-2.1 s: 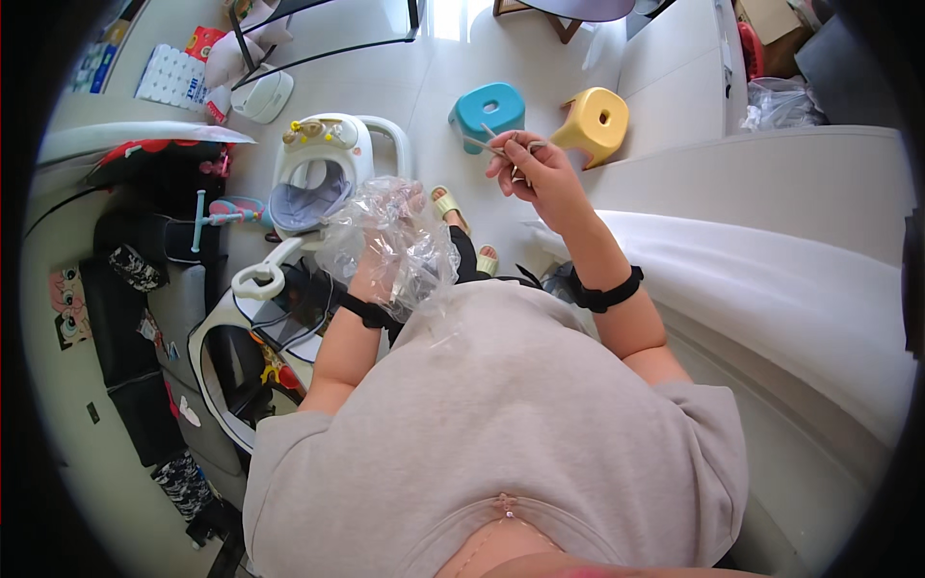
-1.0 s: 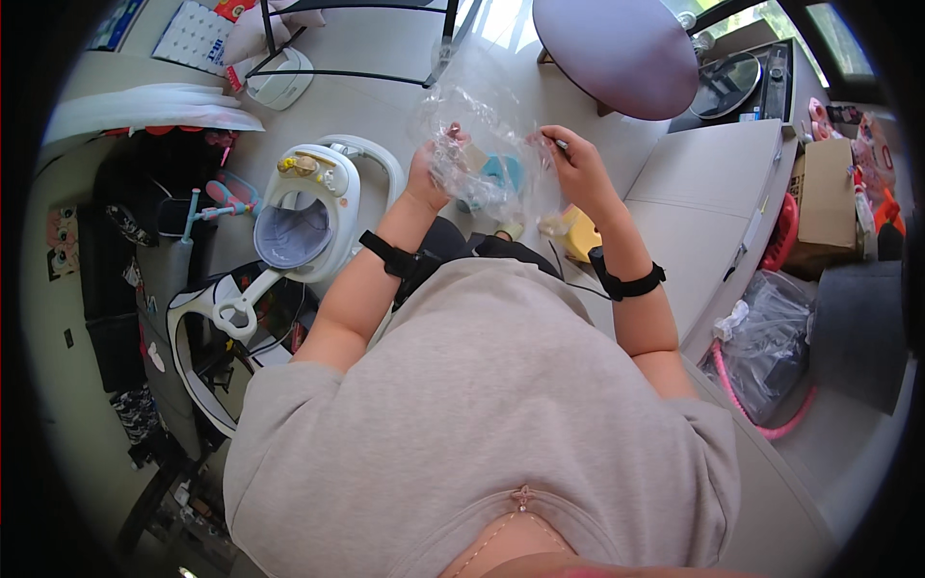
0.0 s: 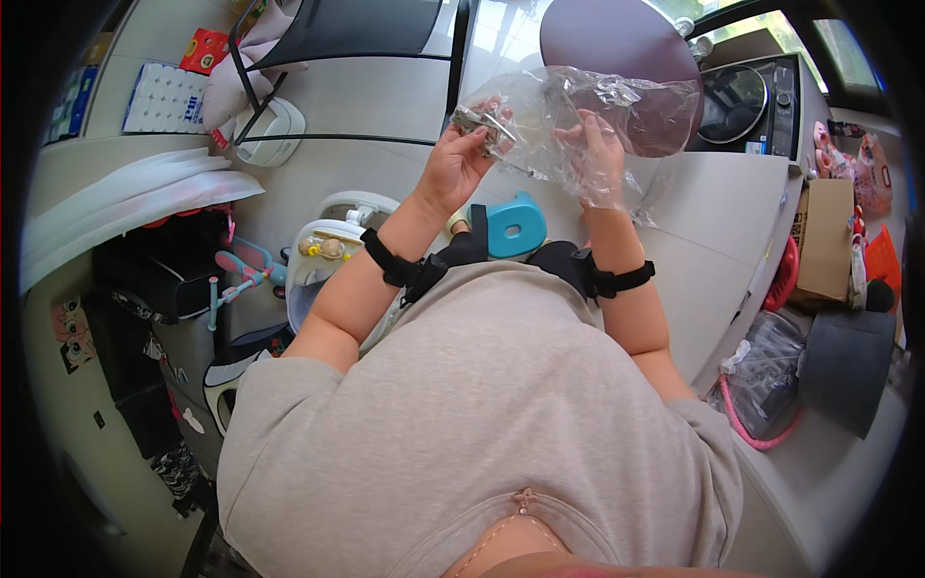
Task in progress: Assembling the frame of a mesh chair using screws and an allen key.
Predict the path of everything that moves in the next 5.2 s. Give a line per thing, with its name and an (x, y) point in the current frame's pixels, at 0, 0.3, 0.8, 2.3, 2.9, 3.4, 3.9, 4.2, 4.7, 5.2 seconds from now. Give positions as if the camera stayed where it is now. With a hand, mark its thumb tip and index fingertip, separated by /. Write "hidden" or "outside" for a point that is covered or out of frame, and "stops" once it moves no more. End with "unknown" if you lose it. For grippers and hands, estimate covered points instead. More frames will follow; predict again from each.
clear plastic bag of screws: (571, 127) (567, 104) (540, 40) (362, 150) (416, 149) (438, 160) (455, 147) (459, 146) (529, 135) (595, 74)
silver allen key: hidden hidden hidden (562, 112) (602, 102) (601, 102) (603, 104) (603, 104) (603, 104) hidden
silver allen key: hidden hidden hidden (554, 102) (605, 103) (610, 105) (615, 111) stops
left hand: (484, 130)/(490, 103) (471, 108)/(479, 90) (466, 77)/(472, 61) (364, 169)/(368, 158) (411, 177)/(418, 163) (431, 183)/(438, 170) (441, 165)/(449, 153) (446, 165)/(451, 152) (496, 152)/(506, 144) (483, 148)/(487, 135)
right hand: (591, 117)/(579, 114) (589, 98)/(579, 98) (586, 23)/(577, 26) (577, 108)/(569, 110) (615, 102)/(610, 100) (616, 108)/(618, 104) (635, 118)/(639, 110) (632, 120)/(636, 110) (537, 149)/(538, 126) (597, 79)/(601, 70)

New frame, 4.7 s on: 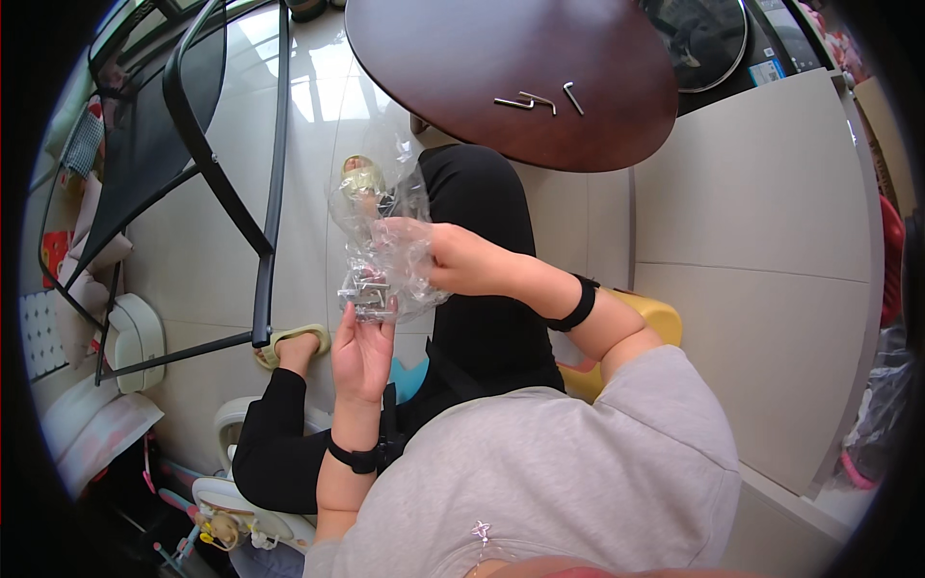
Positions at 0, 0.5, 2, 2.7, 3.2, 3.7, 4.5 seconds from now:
clear plastic bag of screws: (382, 246) (466, 41) (495, 15) stops
silver allen key: (513, 103) hidden (334, 324) (307, 306) (299, 305) (294, 316) (300, 309)
black mesh chair frame: (173, 159) (173, 159) (173, 159) (173, 159) (173, 159) (228, 266) (216, 263)
left hand: (344, 308)/(356, 279) (305, 326)/(308, 287) (287, 352)/(289, 342) (263, 334)/(267, 330) (257, 334)/(265, 333) (226, 329)/(234, 321) (230, 326)/(240, 318)
right hand: (411, 272)/(387, 220) (473, 46)/(475, 27) (317, 351)/(317, 348) (292, 327)/(300, 334) (292, 322)/(300, 323) (285, 321)/(295, 335) (288, 308)/(294, 334)

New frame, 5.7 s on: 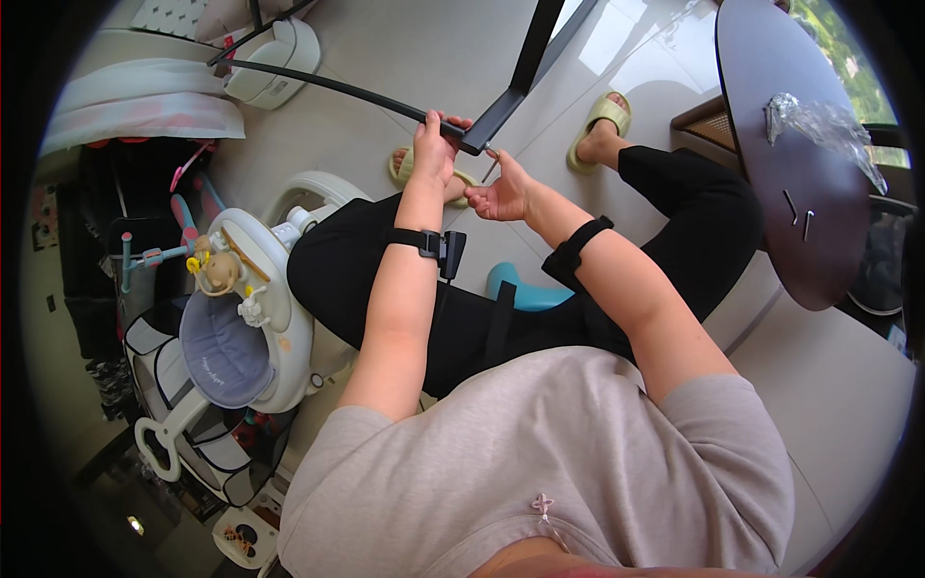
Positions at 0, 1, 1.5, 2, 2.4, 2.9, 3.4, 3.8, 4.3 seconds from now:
silver allen key: (490, 168) (511, 131) (488, 152) (490, 168) (499, 151) (496, 153) (495, 152) (485, 154) (489, 145)
left hand: (430, 111)/(442, 115) (429, 114)/(441, 118) (471, 138)/(495, 148) (486, 155)/(497, 147) (480, 156)/(495, 149) (472, 165)/(491, 149) (464, 164)/(482, 147) (468, 162)/(478, 151) (459, 161)/(474, 149)
right hand: (486, 152)/(471, 185) (496, 135)/(507, 140) (495, 164)/(495, 157) (492, 169)/(490, 169) (499, 165)/(490, 159) (494, 172)/(488, 168) (500, 161)/(498, 154) (495, 153)/(485, 151) (490, 150)/(492, 139)

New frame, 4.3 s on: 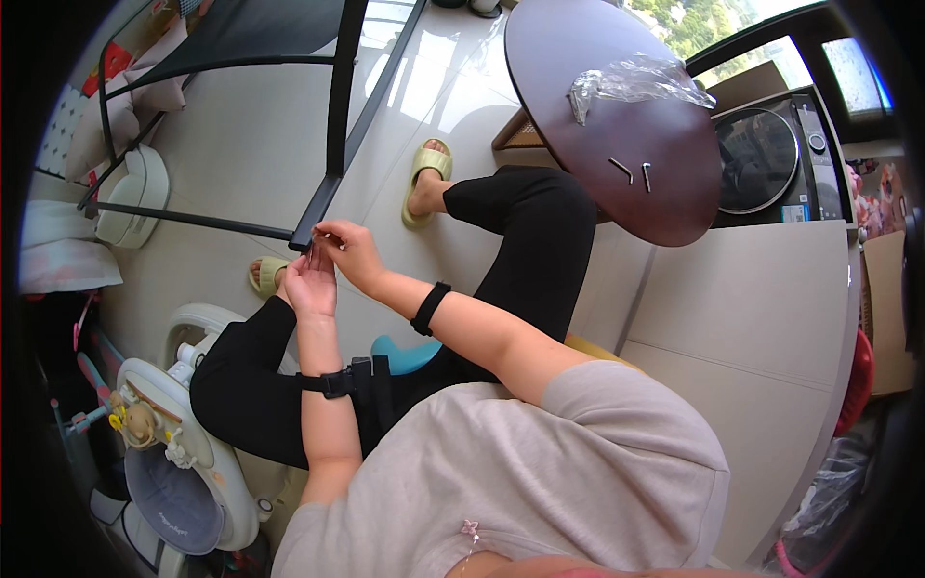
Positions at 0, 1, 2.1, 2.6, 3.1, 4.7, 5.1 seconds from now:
silver allen key: (319, 236) (338, 242) (335, 246) (334, 239) (333, 237) stops
right hand: (322, 240)/(321, 229) (330, 264)/(340, 235) (336, 251)/(328, 244) (333, 254)/(335, 239) (339, 236)/(334, 228) (321, 232)/(326, 235) (321, 231)/(327, 238)

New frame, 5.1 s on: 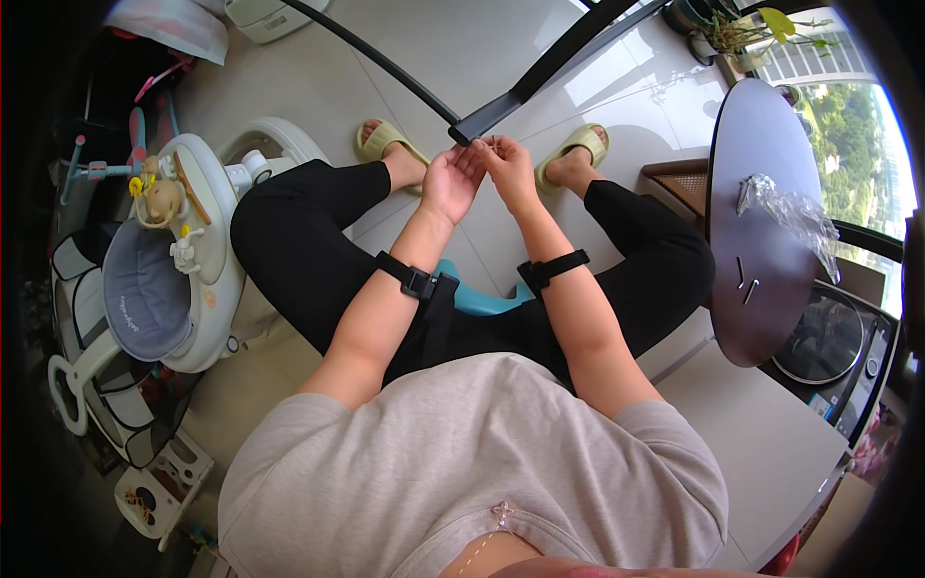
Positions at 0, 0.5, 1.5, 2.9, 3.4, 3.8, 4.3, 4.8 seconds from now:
silver allen key: (487, 143) (488, 143) (489, 147) (491, 150) (595, 183) (761, 303) (752, 303) (763, 307)
left hand: (455, 149)/(472, 141) (455, 150)/(470, 141) (453, 151)/(470, 142) (450, 151)/(464, 141) (459, 149)/(480, 139) (450, 156)/(467, 142) (439, 160)/(455, 146) (454, 160)/(470, 150)
right hand: (479, 137)/(476, 147) (485, 139)/(480, 150) (481, 142)/(480, 151) (479, 150)/(483, 152) (595, 191)/(593, 194) (754, 301)/(751, 304) (747, 304)/(743, 306) (757, 309)/(752, 309)

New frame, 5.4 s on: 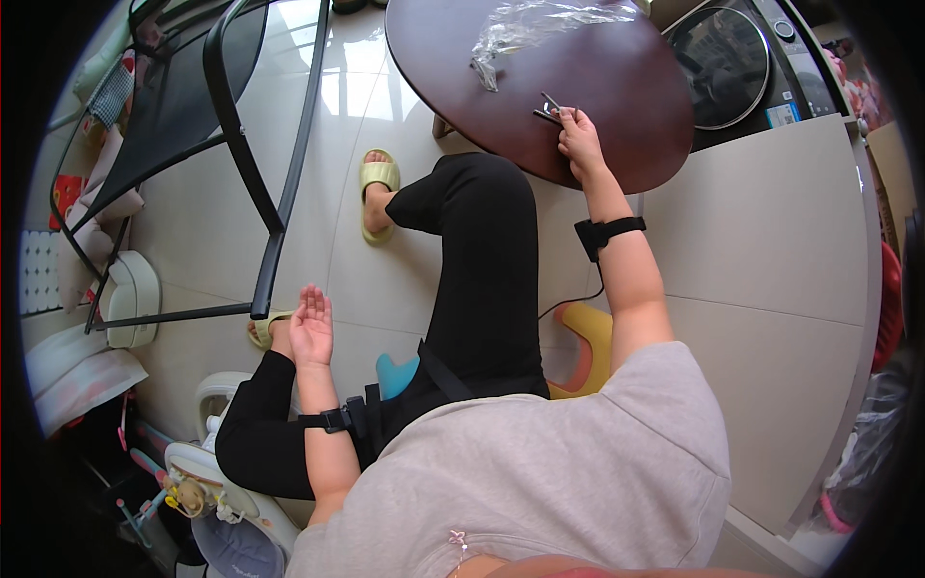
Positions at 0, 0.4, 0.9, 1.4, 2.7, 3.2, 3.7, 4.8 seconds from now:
silver allen key: hidden hidden hidden (604, 124) (583, 146) stops
silver allen key: (548, 117) (504, 75) (481, 34) stops
silver allen key: (554, 104) (505, 67) (485, 27) stops
black mesh chair frame: (188, 137) (188, 137) (188, 137) (188, 137) (198, 201) (189, 173) (169, 179) (174, 169)
left hand: (303, 306)/(304, 288) (303, 309)/(303, 292) (303, 312)/(304, 297) (301, 307)/(301, 291) (235, 298)/(241, 291) (264, 288)/(244, 288) (267, 291)/(240, 284) (190, 304)/(200, 294)
right hand: (563, 109)/(557, 113) (513, 54)/(508, 61) (496, 18)/(491, 27) (613, 128)/(613, 132) (338, 316)/(331, 321) (324, 305)/(326, 316) (271, 271)/(285, 282) (364, 200)/(371, 207)

